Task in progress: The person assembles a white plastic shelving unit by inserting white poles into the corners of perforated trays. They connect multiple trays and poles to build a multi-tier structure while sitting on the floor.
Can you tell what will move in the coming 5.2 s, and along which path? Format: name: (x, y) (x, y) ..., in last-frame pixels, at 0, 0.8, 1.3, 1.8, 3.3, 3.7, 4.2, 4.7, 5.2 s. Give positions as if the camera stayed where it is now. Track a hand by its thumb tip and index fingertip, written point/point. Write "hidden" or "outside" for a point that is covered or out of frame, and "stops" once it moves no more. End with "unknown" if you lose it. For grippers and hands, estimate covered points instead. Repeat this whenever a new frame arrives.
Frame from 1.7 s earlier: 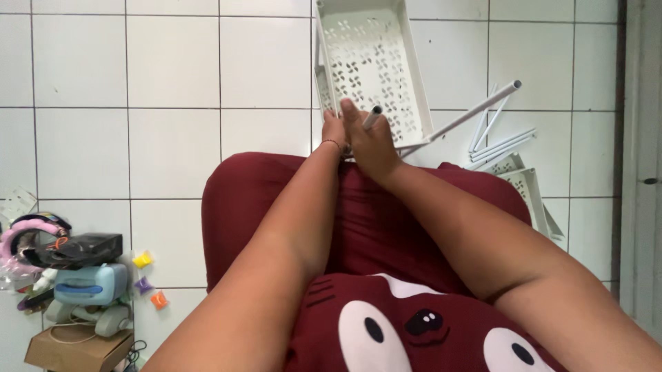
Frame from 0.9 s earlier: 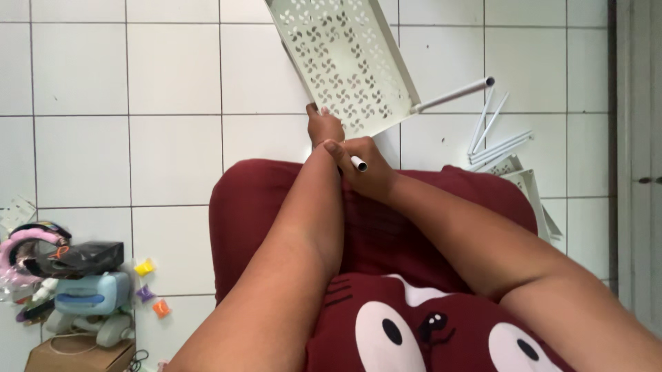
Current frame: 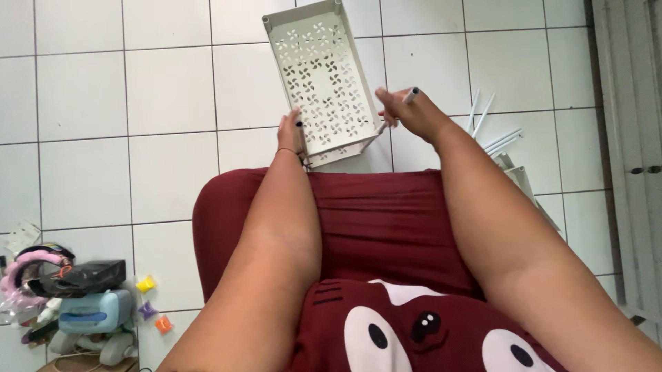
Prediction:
white perforated tray with three poles: (323, 81) (325, 74) (353, 54) (369, 82) (368, 53) (404, 106) (422, 117) (403, 102) (385, 74)
white perforated tray with four poles: (333, 155) (287, 149) (287, 143) (288, 136) (289, 114) (299, 134) (325, 135) (349, 136) (373, 137)
left hand: (292, 107)/(287, 114) (303, 125)/(291, 141) (306, 117)/(296, 111) (358, 118)/(353, 129) (355, 128)/(352, 114) (348, 101)/(315, 77) (348, 118)/(333, 94) (326, 102)/(321, 69) (304, 91)/(293, 52)
right hand: (379, 88)/(392, 116) (326, 98)/(337, 127) (321, 119)/(328, 147) (483, 16)/(465, 63) (446, 41)/(428, 84) (388, 74)/(383, 113) (334, 101)/(349, 132) (343, 127)/(352, 89) (511, 78)/(505, 75)

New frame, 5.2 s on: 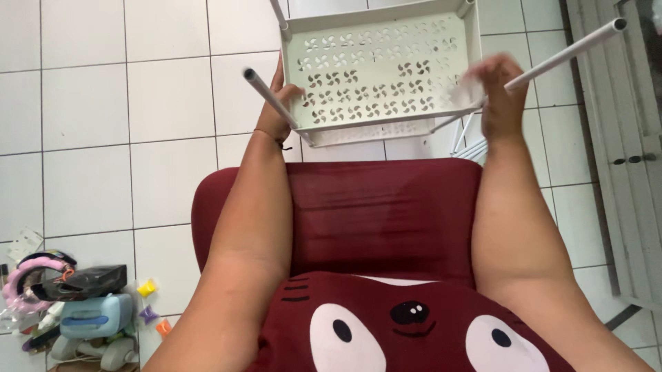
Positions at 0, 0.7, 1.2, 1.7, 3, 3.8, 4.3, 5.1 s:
white perforated tray with three poles: (378, 70) (359, 48) (372, 64) (398, 76) (367, 83) (385, 76) (377, 66) (384, 103)
white perforated tray with four poles: (367, 133) (287, 101) (318, 115) (333, 100) (320, 121) (322, 108) (280, 111) (274, 105)
left hand: (298, 89)/(287, 52) (366, 94)/(330, 80) (360, 115)/(360, 84) (345, 92)/(366, 107) (351, 109)/(345, 119) (348, 102)/(348, 126) (357, 77)/(352, 92) (365, 96)/(348, 105)
right hand: (498, 68)/(495, 67) (417, 54)/(407, 96) (394, 57)/(395, 95) (362, 66)/(371, 98) (403, 37)/(397, 54) (451, 32)/(434, 64) (375, 98)/(385, 55) (370, 111)/(372, 99)

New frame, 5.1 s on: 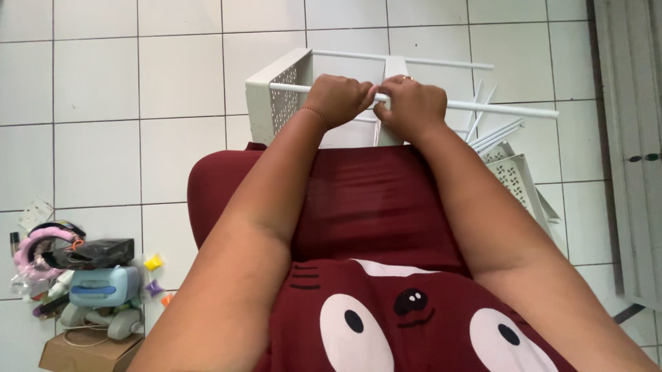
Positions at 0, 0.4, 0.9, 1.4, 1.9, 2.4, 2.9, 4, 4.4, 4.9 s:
white perforated tray with three poles: (393, 98) (400, 120) (383, 104) (373, 89) (380, 80) (376, 83) (399, 108) (395, 116) (375, 114) (393, 119)
white perforated tray with four poles: (279, 98) (286, 79) (274, 46) (256, 95) (258, 103) (258, 102) (278, 102) (312, 103) (288, 85) (317, 33)
left hand: (373, 91)/(355, 100) (348, 91)/(342, 59) (346, 145)/(321, 134) (353, 105)/(326, 110) (363, 107)/(340, 115) (353, 112)/(332, 116) (365, 154)/(347, 149) (286, 78)/(308, 86) (272, 62)/(298, 71) (297, 36)/(322, 57)
right hand: (378, 106)/(380, 94) (405, 89)/(411, 81) (408, 70)/(416, 52) (380, 112)/(389, 69) (385, 94)/(385, 55) (380, 112)/(395, 64) (402, 65)/(400, 77) (334, 114)/(348, 137) (335, 137)/(344, 144) (339, 129)/(357, 121)

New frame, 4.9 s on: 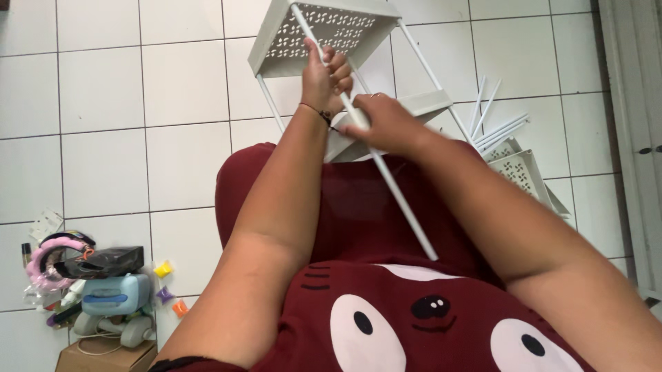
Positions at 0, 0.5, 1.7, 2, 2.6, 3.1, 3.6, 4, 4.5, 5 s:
white perforated tray with three poles: (398, 119) (400, 140) (380, 46) (383, 17) (352, 72) (367, 69) (381, 93) (388, 115) (381, 119) (358, 129)
white perforated tray with four poles: (323, 36) (338, 86) outside (221, 3) (242, 101) (241, 74) (280, 67) (315, 77) (312, 67) (322, 77)
left hand: (303, 39)/(327, 60) (287, 63)/(300, 76) (227, 12)/(265, 22) (242, 23)/(229, 44) (261, 60)/(274, 46) (268, 66)/(312, 67) (277, 69)/(302, 81) (294, 85)/(313, 97) (287, 81)/(303, 97) (296, 82)/(291, 94)
right hand: (346, 130)/(362, 122) (337, 160)/(338, 147) (418, 13)/outside outside (362, 114)/(365, 103) (355, 108)/(358, 71) (335, 130)/(330, 112) (331, 147)/(326, 124) (322, 148)/(328, 134) (356, 141)/(367, 112)

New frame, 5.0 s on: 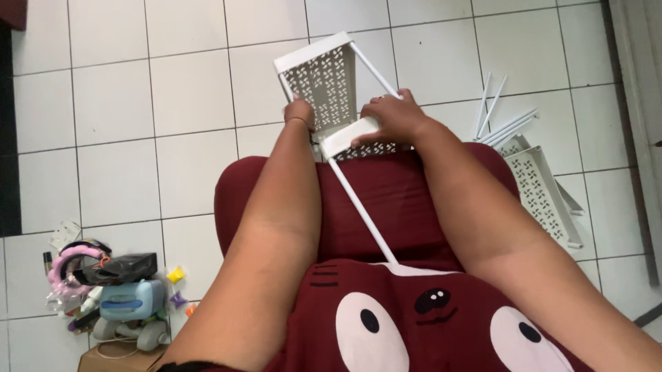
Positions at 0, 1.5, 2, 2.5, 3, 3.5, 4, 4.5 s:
white perforated tray with three poles: (357, 136) (352, 124) (359, 135) (362, 125) (532, 66) (558, 64) (600, 49) (494, 35)
white perforated tray with four poles: (321, 85) (256, 45) (186, 65) (248, 94) (298, 77) (327, 122) (335, 134) (335, 134)
left hand: (294, 91)/(290, 103) (300, 21)/(325, 39) (234, 23)/(255, 33) (250, 40)/(259, 41) (263, 50)/(268, 40) (282, 58)/(287, 68) (357, 29)/(367, 6) (393, 80)/(406, 70)
right hand: (354, 149)/(365, 119) (351, 96)/(356, 88) (386, 91)/(389, 93) (403, 131)/(389, 83) (583, 125)/(640, 70) (591, 148)/outside (613, 123)/outside (544, 115)/(613, 49)

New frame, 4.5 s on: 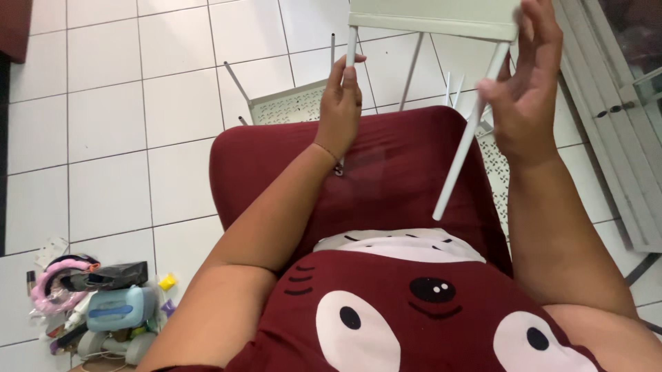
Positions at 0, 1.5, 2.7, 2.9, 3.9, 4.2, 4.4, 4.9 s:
white perforated tray with three poles: (434, 16) (420, 34) (339, 44) (331, 44) (342, 55) (355, 72) (350, 79) (379, 78)
left hand: (351, 66)/(364, 57) (320, 88)/(334, 74) (287, 73)/(260, 43) (274, 78)/(262, 60) (288, 75)/(302, 89) (325, 88)/(324, 99) (337, 102)/(309, 86) (334, 119)/(307, 65)
right hand: (486, 85)/(529, 15) (397, 101)/(418, 70) (329, 85)/(331, 34) (330, 74)/(320, 39) (329, 122)/(324, 97) (336, 92)/(328, 100) (380, 66)/(368, 98) (337, 84)/(351, 115)

